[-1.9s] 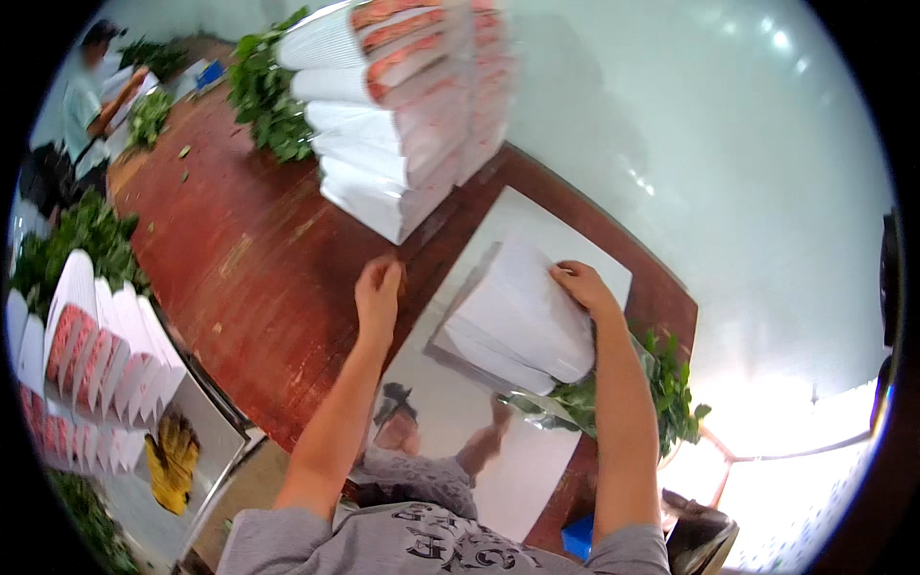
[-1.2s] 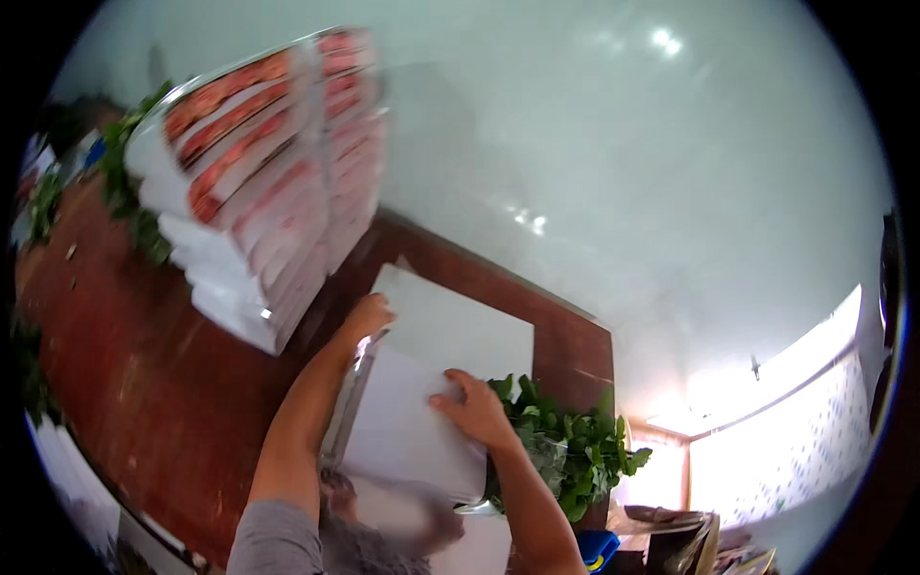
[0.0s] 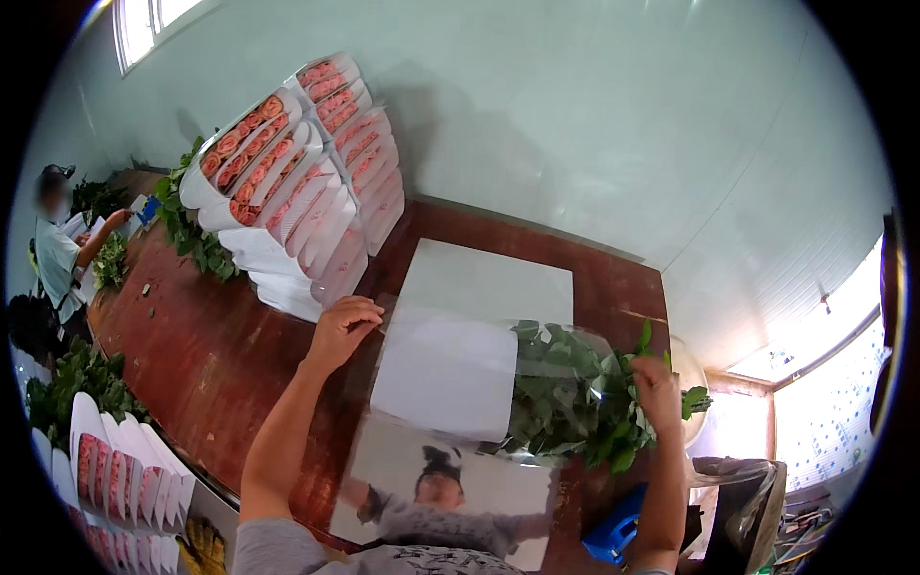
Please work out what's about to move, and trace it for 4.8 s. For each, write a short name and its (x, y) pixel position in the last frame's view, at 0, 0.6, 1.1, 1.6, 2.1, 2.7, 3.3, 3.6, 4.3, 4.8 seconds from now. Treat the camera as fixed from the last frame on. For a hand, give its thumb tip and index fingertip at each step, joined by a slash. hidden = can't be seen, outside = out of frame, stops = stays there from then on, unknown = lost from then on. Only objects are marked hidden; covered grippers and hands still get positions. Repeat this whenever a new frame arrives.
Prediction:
clear plastic wrapping sheet: (496, 374) (470, 373) (475, 382) (481, 382) (492, 386) (490, 392) (485, 388) (487, 391) (483, 388) (478, 387)
left hand: (374, 324)/(377, 318) (368, 335)/(364, 321) (384, 369)/(381, 366) (383, 359)/(381, 365) (376, 350)/(374, 351) (367, 332)/(369, 328) (365, 331)/(364, 331) (375, 343)/(376, 343) (398, 374)/(403, 379) (390, 359)/(396, 359)
right hand: (641, 377)/(636, 367) (428, 365)/(422, 358) (417, 376)/(413, 371) (419, 378)/(417, 373) (677, 458)/(680, 451) (620, 528)/(612, 531) (584, 562)/(585, 559) (562, 516)/(563, 512) (411, 399)/(438, 423) (399, 434)/(412, 402)

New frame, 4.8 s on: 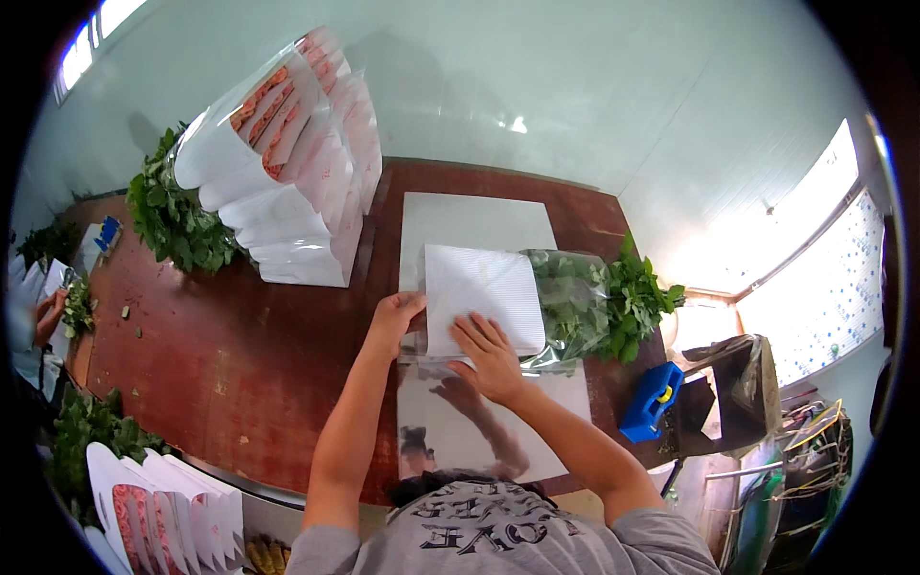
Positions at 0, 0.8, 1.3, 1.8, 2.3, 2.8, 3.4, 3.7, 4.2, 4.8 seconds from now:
rose bouquet in white paper sleeve: (529, 302) (511, 302) (514, 311) (510, 313) (513, 308) (508, 309) (530, 310) (535, 316) (530, 311) (529, 308)
left hand: (423, 296)/(426, 298) (485, 309)/(488, 305) (499, 348)/(496, 324) (493, 341)/(496, 317) (492, 336)/(493, 315) (492, 337)/(491, 314) (509, 347)/(505, 325) (514, 356)/(511, 332) (508, 340)/(512, 312) (570, 320)/(574, 272)
right hand: (451, 362)/(457, 328) (504, 316)/(510, 289) (567, 316)/(561, 314) (689, 409)/(686, 408) (652, 418)/(648, 421) (631, 451)/(630, 450) (552, 321)/(547, 335) (519, 339)/(539, 360) (597, 305)/(602, 305) (586, 272)/(581, 268)

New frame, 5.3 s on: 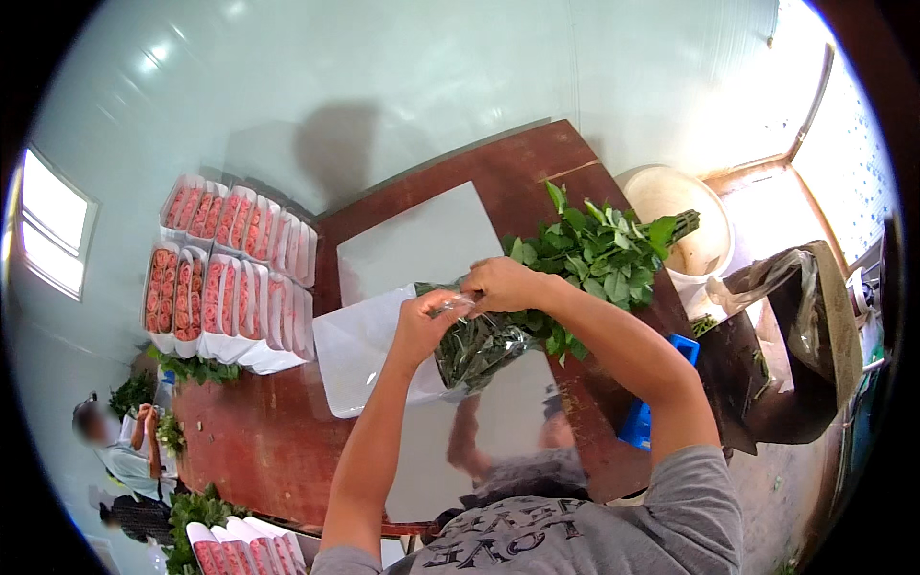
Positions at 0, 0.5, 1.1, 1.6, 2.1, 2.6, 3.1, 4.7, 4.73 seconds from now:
rose bouquet in white paper sleeve: (453, 328) (443, 328) (454, 322) (448, 323) (456, 317) (482, 333) (466, 335) (453, 332) (451, 331)
clear plastic wrapping sheet: (417, 342) (413, 341) (410, 340) (409, 343) (415, 335) (435, 345) (423, 352) (413, 349) (412, 348)
left hand: (465, 313)/(462, 292) (479, 321)/(466, 270) (504, 304)/(486, 264) (499, 294)/(495, 287) (506, 314)/(499, 295) (518, 329)/(514, 317) (464, 340)/(466, 318) (479, 349)/(479, 329) (478, 349)/(478, 329)
right hand: (476, 315)/(473, 300) (483, 292)/(474, 286) (504, 313)/(510, 290) (507, 295)/(499, 289) (524, 325)/(507, 300) (543, 344)/(529, 320) (683, 427)/(681, 420) (474, 309)/(494, 320) (474, 311)/(495, 320)

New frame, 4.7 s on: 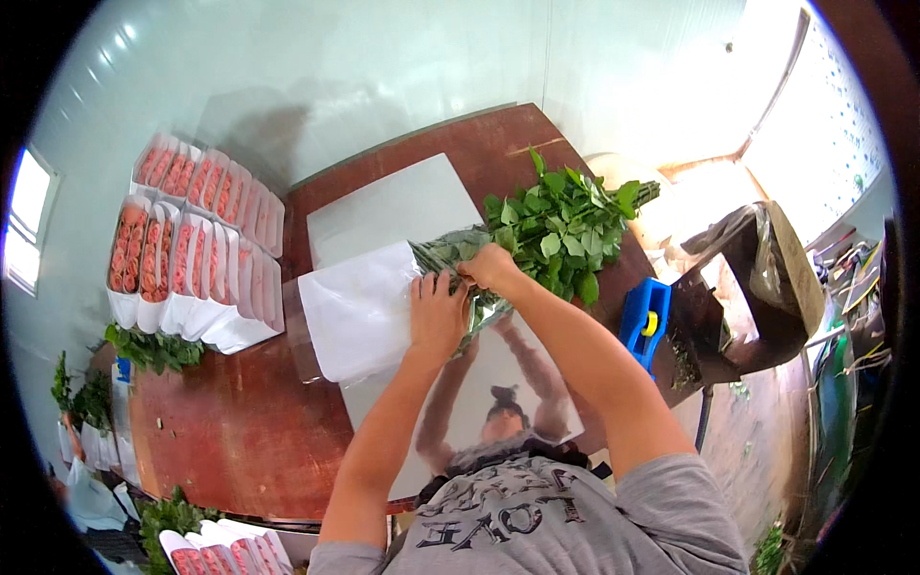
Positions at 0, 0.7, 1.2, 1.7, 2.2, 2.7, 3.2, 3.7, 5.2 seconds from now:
rose bouquet in white paper sleeve: (438, 285) (435, 285) (447, 286) (447, 286) (447, 286) (447, 286) (447, 286) (457, 284) (444, 285)
left hand: (465, 303)/(464, 283) (446, 264)/(431, 263) (415, 230)/(414, 228) (502, 294)/(505, 288) (624, 375)/(617, 379) (599, 377)/(596, 380) (462, 201)/(458, 209) (455, 250)/(448, 245) (478, 305)/(477, 300)
right hand: (457, 269)/(476, 279) (465, 299)/(479, 303) (624, 346)/(621, 344) (645, 359)/(642, 368) (587, 489)/(585, 489) (592, 489)/(593, 490) (521, 321)/(523, 326) (495, 259)/(499, 266) (503, 308)/(506, 311)

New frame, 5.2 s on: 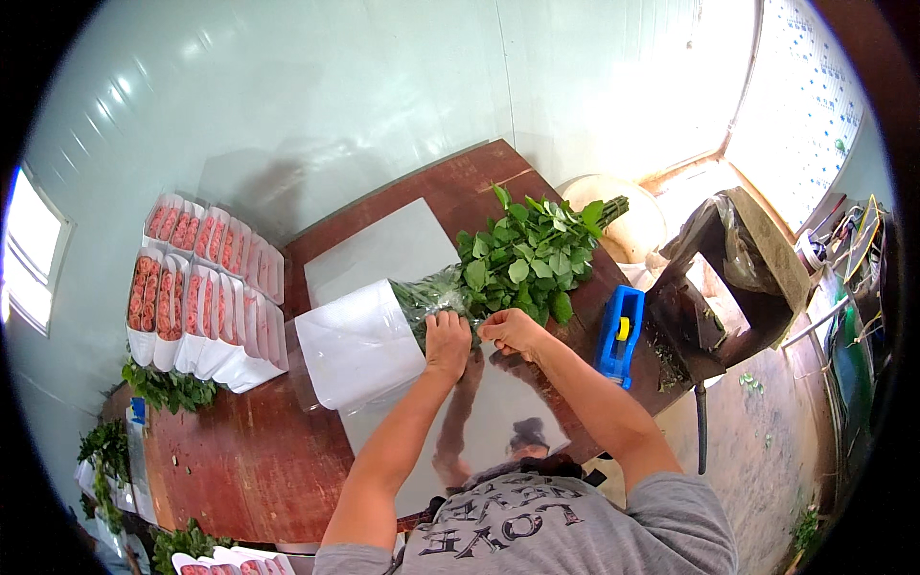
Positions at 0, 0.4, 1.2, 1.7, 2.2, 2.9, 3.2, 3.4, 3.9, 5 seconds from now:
rose bouquet in white paper sleeve: (424, 316) (421, 313) (412, 283) (401, 260) (389, 290) (159, 467) (193, 451) (212, 444) (191, 478) (191, 478)
clear plastic wrapping sheet: (388, 333) (383, 331) (372, 307) (370, 277) (363, 308) (222, 450) (241, 430) (257, 423) (224, 440) (224, 440)
left hand: (459, 333)/(458, 328) (449, 325)/(449, 325) (425, 289)/(428, 269) (440, 275)/(437, 240) (447, 292)/(442, 256) (174, 439)/(170, 423) (205, 444)/(209, 437) (223, 442)/(230, 435) (239, 477)/(233, 478) outside
right hand: (480, 332)/(483, 335) (475, 341)/(478, 343) (449, 307)/(459, 316) (462, 294)/(466, 292) (470, 280)/(467, 282) (345, 388)/(341, 382) (363, 403)/(367, 401) (374, 416)/(378, 413) (312, 470)/(313, 470) outside

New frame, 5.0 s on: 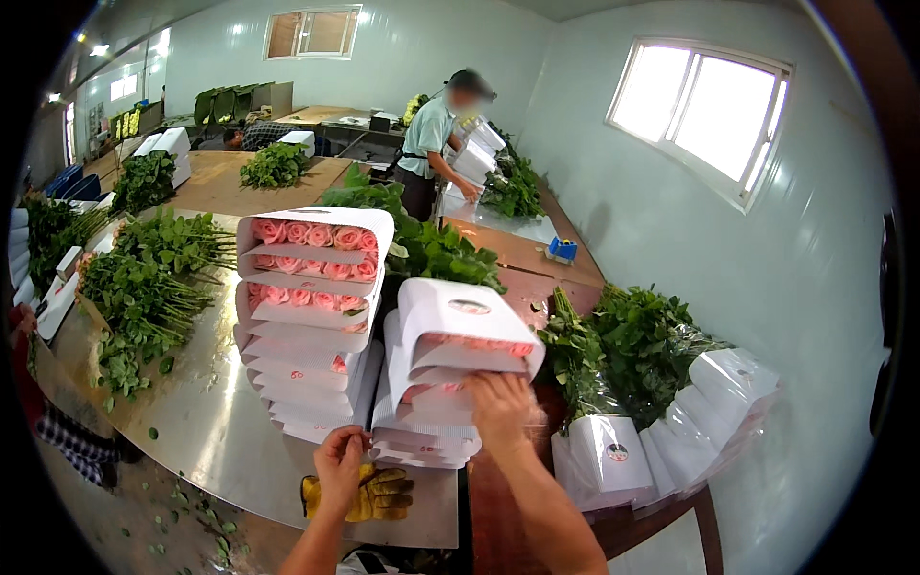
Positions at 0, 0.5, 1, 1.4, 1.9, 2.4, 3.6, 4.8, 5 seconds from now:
rose bouquet in white paper sleeve: (457, 302) (488, 274) (498, 299) (548, 309) (746, 467) outside outside outside outside
left hand: (355, 435)/(361, 430) (417, 292)/(435, 292) (450, 298)/(471, 293) (490, 306)/(499, 296) (731, 496)/(765, 434) unknown
right hand: (477, 385)/(471, 377) (565, 312)/(563, 305) (552, 356)/(550, 351) (579, 468)/(586, 456) (758, 570)/(775, 545) unknown

